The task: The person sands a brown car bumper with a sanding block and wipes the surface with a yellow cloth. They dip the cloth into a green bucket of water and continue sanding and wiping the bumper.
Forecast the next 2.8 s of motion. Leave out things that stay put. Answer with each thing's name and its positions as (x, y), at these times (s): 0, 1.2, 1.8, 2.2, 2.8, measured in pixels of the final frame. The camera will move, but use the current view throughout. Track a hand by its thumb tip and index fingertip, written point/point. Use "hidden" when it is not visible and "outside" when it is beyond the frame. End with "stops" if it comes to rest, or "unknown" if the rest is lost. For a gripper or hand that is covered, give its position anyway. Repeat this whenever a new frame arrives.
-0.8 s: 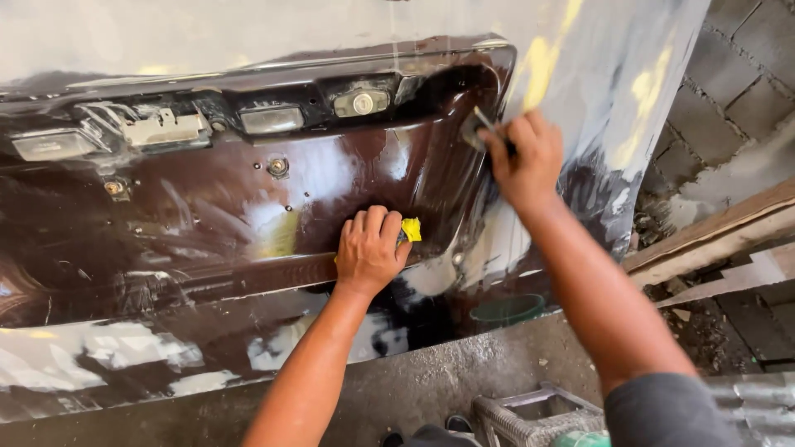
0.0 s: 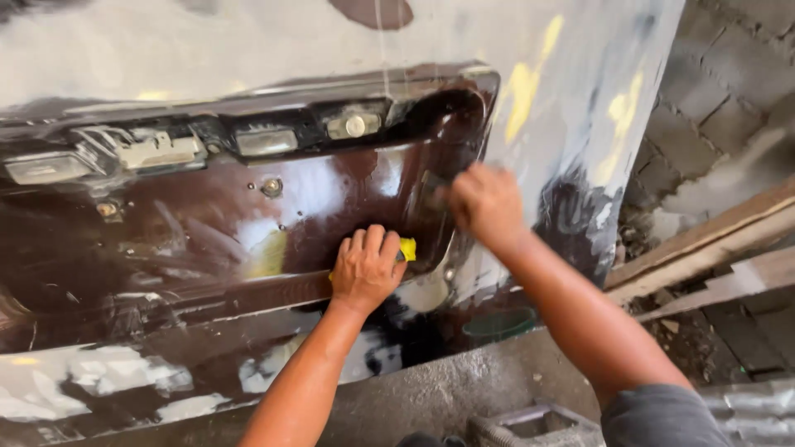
dark grey sanding block: (440, 191) (455, 170) (429, 233) (456, 196) (434, 240)
yellow cloth: (405, 250) (421, 248) stops
left hand: (403, 256)/(395, 233) (422, 256)/(410, 241) (419, 246)/(407, 234) (419, 244)/(407, 233) (421, 239)/(407, 228)
right hand: (450, 192)/(465, 199) (460, 178)/(466, 181) (439, 240)/(447, 244) (463, 199)/(471, 207) (442, 238)/(453, 243)

